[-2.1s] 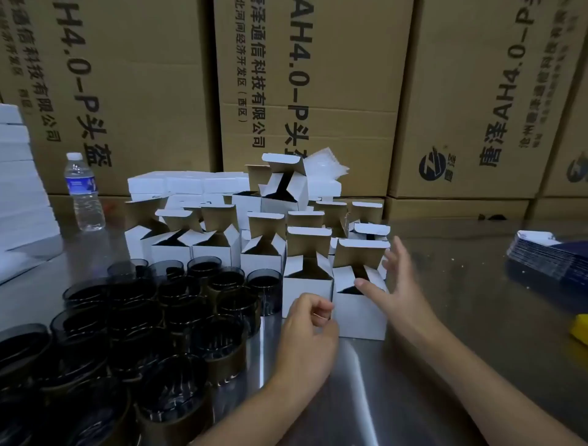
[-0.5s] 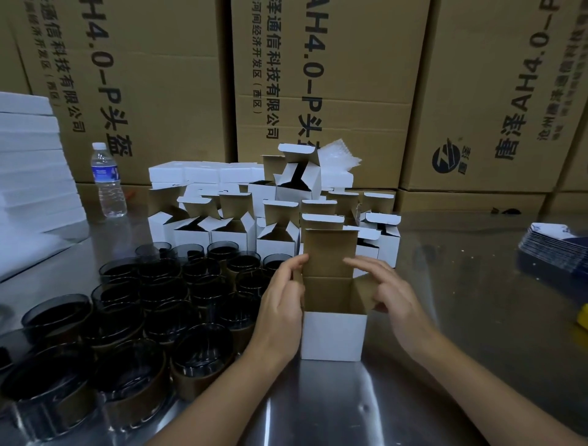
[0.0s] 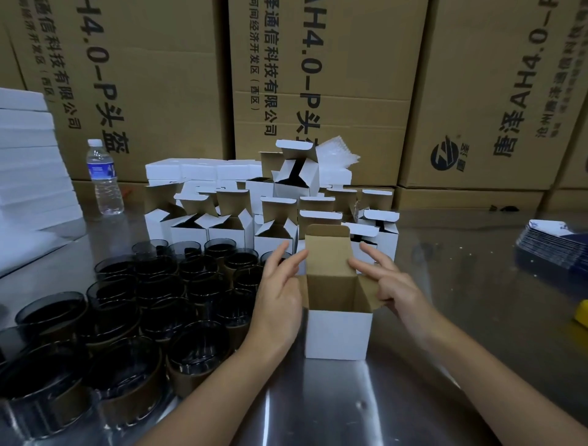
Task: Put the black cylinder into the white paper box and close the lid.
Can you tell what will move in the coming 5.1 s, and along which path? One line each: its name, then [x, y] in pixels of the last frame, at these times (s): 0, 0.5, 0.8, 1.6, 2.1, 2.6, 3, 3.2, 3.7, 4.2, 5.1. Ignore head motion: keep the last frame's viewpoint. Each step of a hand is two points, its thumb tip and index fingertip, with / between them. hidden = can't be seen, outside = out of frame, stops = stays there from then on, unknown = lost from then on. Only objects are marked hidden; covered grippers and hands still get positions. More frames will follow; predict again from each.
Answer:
white paper box: [338, 319] [347, 322] [352, 323] [354, 328] [354, 331] [354, 320] [356, 320] [355, 320] [353, 322] [351, 322] [346, 319]
black cylinder with brown band: [234, 318] [234, 318] [234, 318] [227, 318] [286, 237] [347, 251] [349, 266] [347, 274] [342, 292] [342, 298] [349, 301]
left hand: [287, 277]/[311, 249] [347, 301]/[319, 260] [364, 328]/[326, 260] unknown
right hand: [381, 287]/[343, 257] [369, 288]/[344, 265] [366, 289]/[349, 263] [248, 313]/[255, 302] [299, 235]/[300, 245] [354, 244]/[361, 252] [357, 250]/[355, 259] [350, 263]/[353, 269] [346, 299]/[351, 306] [353, 298]/[361, 319] [368, 281]/[343, 272]

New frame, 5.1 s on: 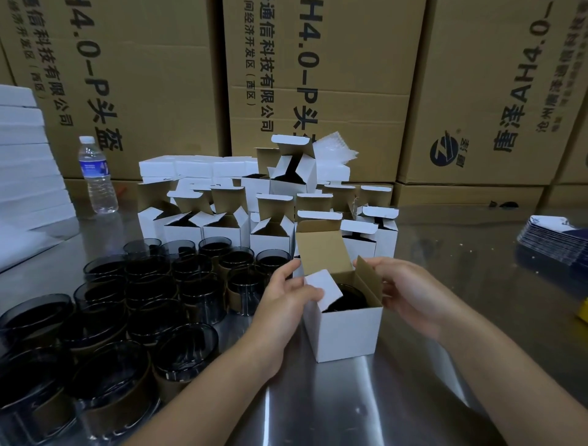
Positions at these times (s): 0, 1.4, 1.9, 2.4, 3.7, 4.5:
white paper box: [345, 319] [336, 321] [338, 325] [336, 324] [336, 326] [405, 290]
left hand: [319, 298]/[306, 262] [302, 287]/[317, 281] [308, 287]/[335, 299] [328, 321]/[332, 287] [323, 305]/[333, 303] [344, 306]/[328, 259]
right hand: [367, 280]/[341, 271] [361, 284]/[339, 278] [338, 296]/[330, 291] [339, 327]/[329, 290] [342, 307]/[324, 297] [406, 290]/[403, 275]

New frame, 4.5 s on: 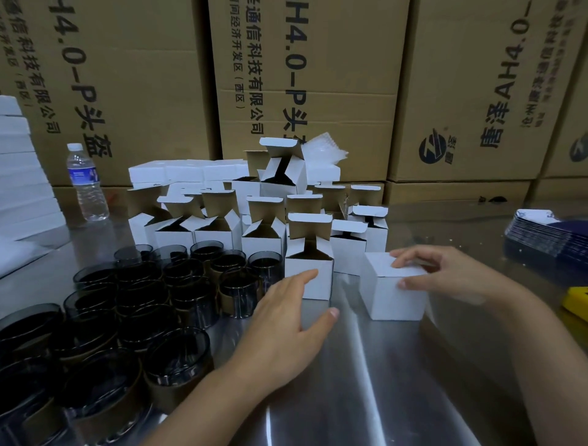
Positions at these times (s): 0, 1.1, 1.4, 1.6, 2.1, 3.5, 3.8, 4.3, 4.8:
white paper box: [393, 287] [421, 251] stops
white paper box: [309, 269] [309, 269] [309, 269] [295, 272] [299, 302] [305, 324] [312, 322] [310, 320] [318, 319]
left hand: [334, 305]/[317, 259] [322, 303]/[289, 251] [315, 296]/[296, 254] [313, 296]/[279, 253] [319, 279]/[282, 247] [315, 278]/[309, 262] [296, 278]/[297, 261] [276, 278]/[300, 259] [277, 279]/[299, 256]
right hand: [395, 287]/[392, 272] [356, 238]/[362, 228] [308, 277]/[331, 245] [315, 270]/[336, 244] [334, 244]/[329, 266] [310, 270]/[312, 273] [318, 271]/[322, 268] [356, 279]/[317, 257] [365, 286]/[319, 260]

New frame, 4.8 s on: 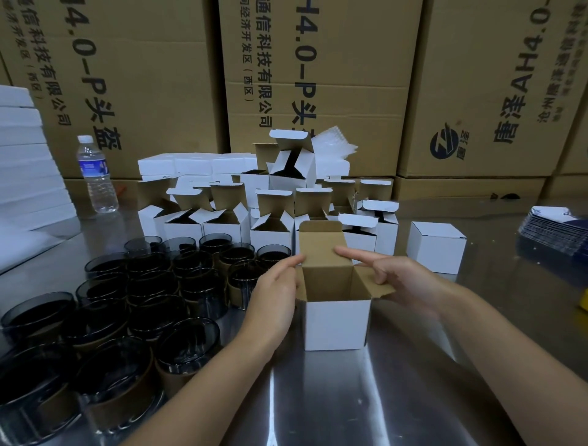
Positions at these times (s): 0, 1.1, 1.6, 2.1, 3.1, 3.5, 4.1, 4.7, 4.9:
white paper box: [336, 311] hidden hidden [353, 323] [340, 307] stops
black cylinder with brown band: [187, 356] [187, 356] [186, 352] [260, 250] [336, 275] [330, 283] [340, 285] stops
right hand: [377, 281]/[329, 254] [263, 283]/[240, 282] [176, 372]/[179, 364] [278, 255]/[275, 255] [351, 278]/[350, 283] [351, 281]/[350, 295] [367, 240]/[339, 244] [364, 265]/[339, 258] [362, 270]/[337, 261]

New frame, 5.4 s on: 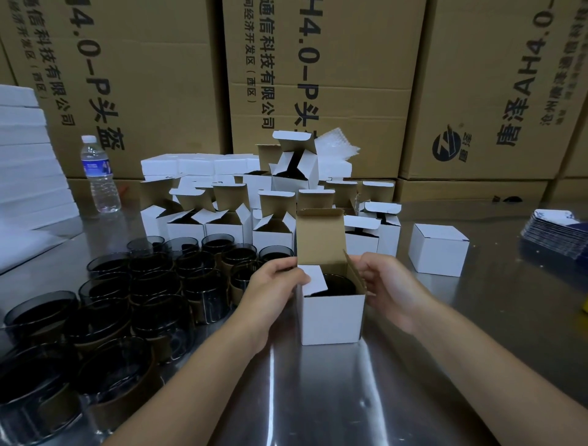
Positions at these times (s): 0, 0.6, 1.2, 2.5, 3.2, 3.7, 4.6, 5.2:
left hand: [308, 280]/[304, 262] [305, 281]/[305, 259] [304, 276]/[313, 260] [308, 276]/[326, 277] [322, 297]/[327, 261] [312, 287]/[327, 263] [307, 280]/[328, 277] [312, 285]/[328, 279]
right hand: [354, 273]/[334, 274] [342, 274]/[327, 254] [343, 270]/[332, 263] [334, 273]/[331, 274] [338, 297]/[331, 268] [335, 290]/[321, 267] [335, 279]/[323, 278] [315, 299]/[327, 284]

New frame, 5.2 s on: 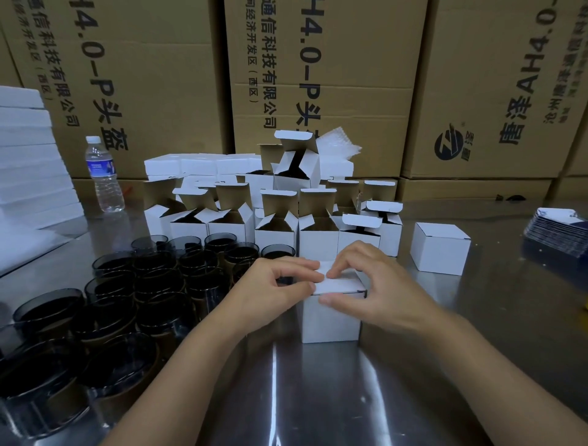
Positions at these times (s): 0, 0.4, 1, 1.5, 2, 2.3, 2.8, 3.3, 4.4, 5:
white paper box: [331, 307] [363, 280] [450, 268] [439, 261] stops
white paper box: [359, 235] [359, 235] [359, 235] [359, 235] [353, 244] [353, 249] [365, 252] [312, 280] [316, 307] [319, 308]
left hand: [314, 282]/[330, 276] [309, 259]/[320, 246] [316, 268]/[333, 265] [324, 279]/[339, 280] [331, 296]/[339, 284] [334, 299]/[343, 284] [334, 297]/[343, 286] [319, 279]/[301, 224] [329, 309]/[295, 224] [331, 312]/[312, 239]
right hand: [316, 296]/[329, 282] [348, 266]/[364, 250] [435, 253]/[455, 245] [421, 233]/[431, 229] [353, 250]/[375, 211] [361, 254]/[369, 226] [376, 249]/[387, 231] [335, 271]/[344, 250] [354, 234]/[366, 241] [350, 247]/[345, 239]

